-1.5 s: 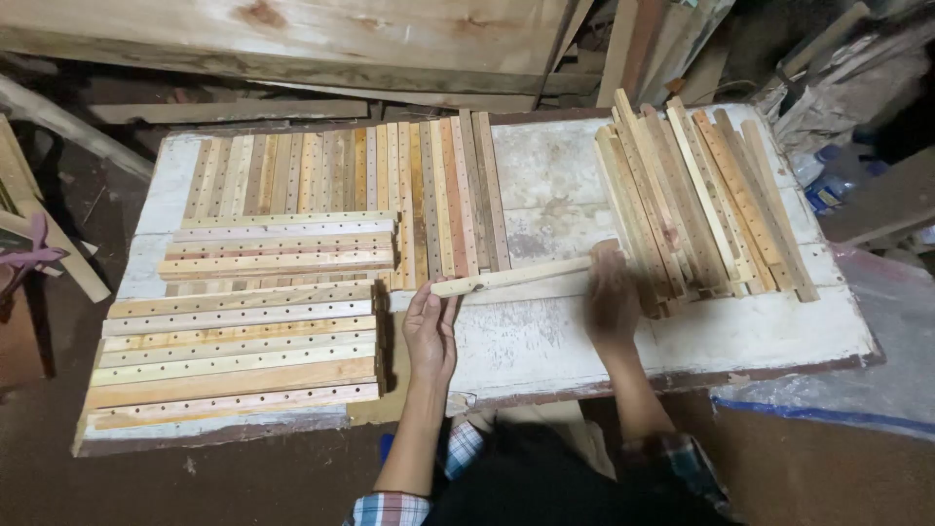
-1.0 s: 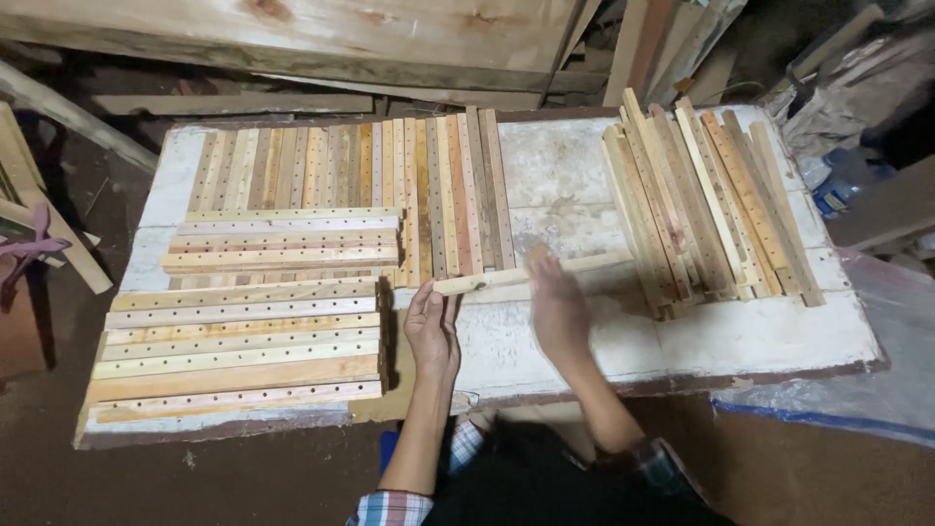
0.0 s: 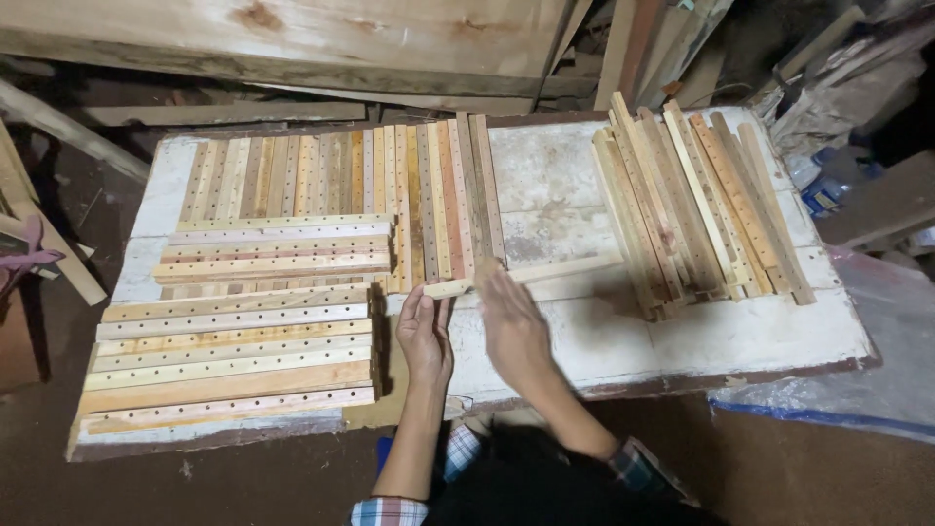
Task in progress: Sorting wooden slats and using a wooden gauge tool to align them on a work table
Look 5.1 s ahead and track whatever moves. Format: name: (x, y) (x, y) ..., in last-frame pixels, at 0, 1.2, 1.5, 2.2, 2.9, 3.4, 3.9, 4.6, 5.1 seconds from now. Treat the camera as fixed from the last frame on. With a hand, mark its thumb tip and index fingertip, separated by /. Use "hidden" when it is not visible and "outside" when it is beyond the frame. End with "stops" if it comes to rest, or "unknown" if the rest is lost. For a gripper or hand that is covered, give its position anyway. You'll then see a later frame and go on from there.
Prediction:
small brown piece of sandpaper: (488, 272) (597, 253) (440, 285) (450, 279) (491, 278) (442, 286) (502, 273) (612, 265) (613, 266)
left hand: (426, 298)/(422, 285) (426, 300)/(413, 288) (432, 305)/(423, 293) (429, 306)/(422, 294) (426, 308)/(418, 295) (425, 309)/(418, 297) (425, 307)/(418, 295) (424, 309)/(406, 295) (427, 311)/(415, 294)
right hand: (479, 306)/(475, 280) (589, 272)/(592, 255) (442, 321)/(435, 294) (454, 319)/(444, 297) (487, 307)/(480, 284) (440, 327)/(436, 301) (497, 296)/(495, 275) (603, 288)/(610, 273) (600, 284)/(606, 269)

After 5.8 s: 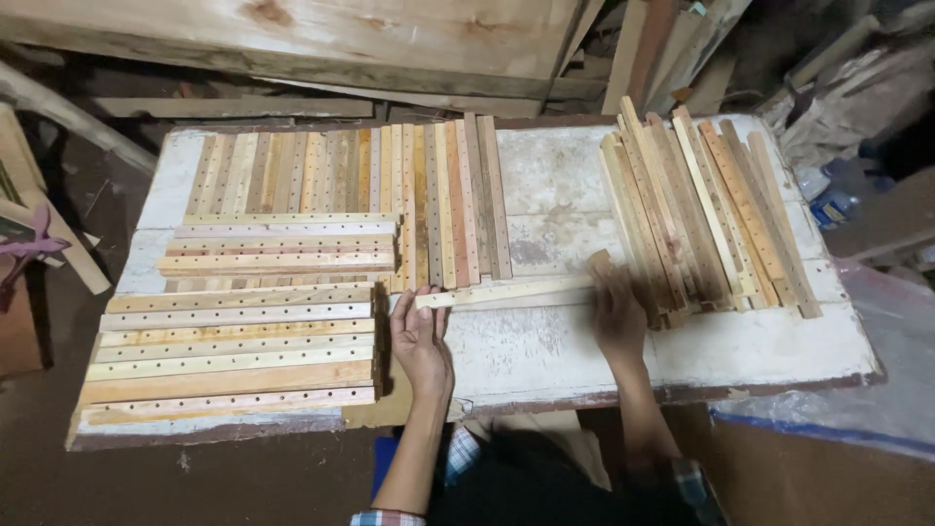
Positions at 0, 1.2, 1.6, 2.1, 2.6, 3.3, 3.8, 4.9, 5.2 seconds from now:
pale cream drilled wooden slat: (517, 289) (278, 244) (278, 241) (285, 245) (274, 245) stops
light brown drilled wooden slat: (630, 229) (630, 229) (630, 229) (630, 229) (630, 229) (630, 229) (630, 229) (599, 225) (595, 225)
small brown piece of sandpaper: (600, 264) (374, 226) (373, 225) (377, 231) (412, 234) (679, 331) (673, 326) (641, 322) (647, 318)
left hand: (424, 308)/(408, 292) (160, 228)/(163, 242) (163, 230)/(169, 253) (177, 235)/(169, 250) (183, 226)/(135, 219) (594, 315)/(607, 305) (632, 305)/(627, 285) (625, 318)/(603, 290) (614, 310)/(595, 288)
right hand: (595, 282)/(598, 269) (395, 226)/(381, 214) (396, 227)/(378, 214) (403, 235)/(384, 223) (432, 233)/(415, 220) (714, 348)/(697, 328) (707, 332)/(679, 323) (659, 319)/(639, 330) (669, 314)/(644, 317)

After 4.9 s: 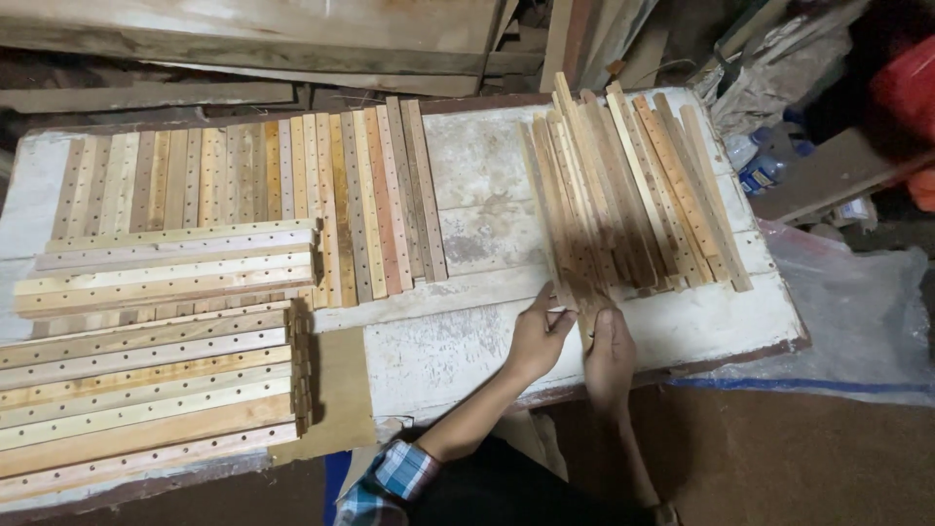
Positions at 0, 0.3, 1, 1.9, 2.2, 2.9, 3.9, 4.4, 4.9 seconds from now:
light brown drilled wooden slat: (544, 213) (540, 213) (469, 269) (435, 217) (433, 223) (446, 230) stops
small brown piece of sandpaper: (590, 313) (595, 310) (484, 236) (488, 205) (471, 205) (437, 212) (456, 224) (385, 229) (379, 230)
left hand: (575, 310)/(552, 281) (563, 302)/(543, 279) (423, 330)/(438, 318) (324, 219)/(335, 197) (323, 235)/(334, 218) (341, 246)/(347, 238) (342, 252)/(348, 253) (343, 252)/(349, 252) (341, 245)/(349, 243)
right hand: (608, 309)/(589, 321) (617, 305)/(592, 308) (497, 265)/(481, 239) (488, 235)/(487, 205) (462, 244)/(465, 218) (422, 237)/(425, 204) (450, 251)/(448, 227) (385, 269)/(374, 242) (441, 246)/(441, 223)

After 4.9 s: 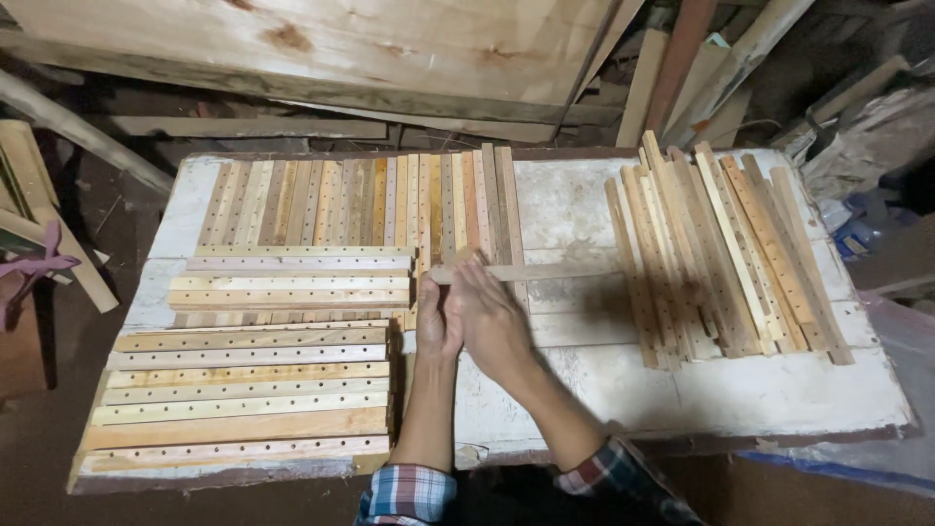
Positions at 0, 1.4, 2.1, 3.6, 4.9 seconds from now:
small brown piece of sandpaper: (466, 262) (453, 263) (457, 264) (599, 276) (606, 276)
right hand: (523, 282)/(524, 260) (450, 309)/(444, 277) (459, 304)/(450, 278) (569, 290)/(571, 270) (596, 304)/(602, 283)

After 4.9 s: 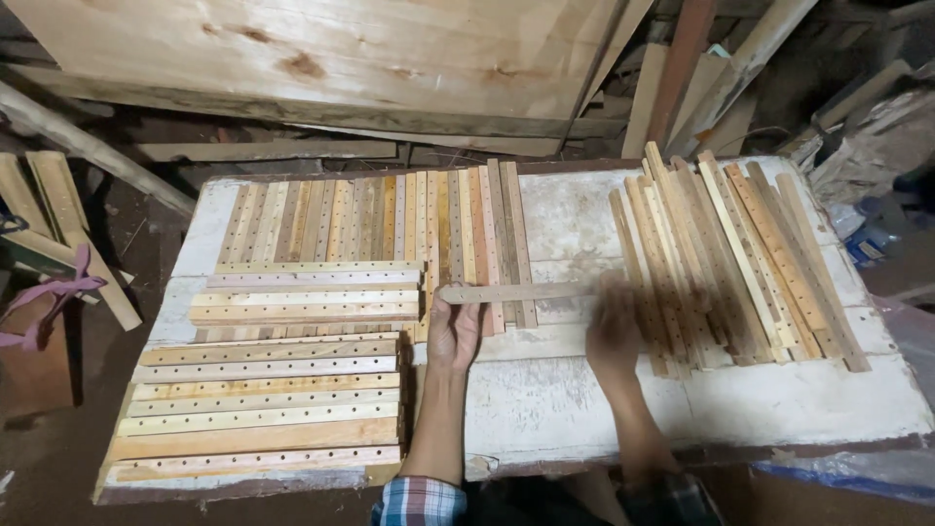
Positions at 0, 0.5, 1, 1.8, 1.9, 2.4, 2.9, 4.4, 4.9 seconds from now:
small brown piece of sandpaper: (612, 282) (530, 277) (471, 277) (527, 274) (596, 279) (491, 274) (622, 283) (613, 288) (572, 279)
right hand: (603, 310)/(609, 289) (523, 309)/(520, 284) (470, 322)/(460, 294) (520, 307)/(517, 283) (596, 302)/(594, 273) (487, 313)/(480, 284) (612, 297)/(610, 313) (582, 299)/(585, 278) (570, 303)/(558, 286)

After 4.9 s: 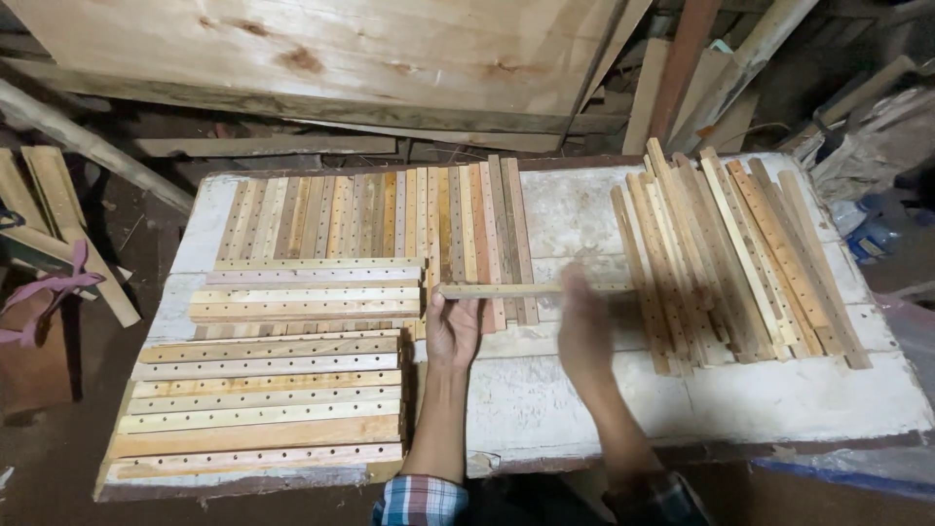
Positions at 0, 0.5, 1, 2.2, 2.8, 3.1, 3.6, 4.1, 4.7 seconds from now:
small brown piece of sandpaper: (573, 275) (463, 272) (524, 273) (616, 282) (622, 283) (478, 275) (607, 281) (584, 277) (521, 271)
right hand: (570, 299)/(559, 282) (466, 317)/(455, 291) (519, 298)/(512, 274) (604, 303)/(611, 288) (609, 308)/(617, 289) (479, 319)/(467, 290) (601, 297)/(602, 279) (580, 307)/(582, 284) (518, 303)/(511, 274)

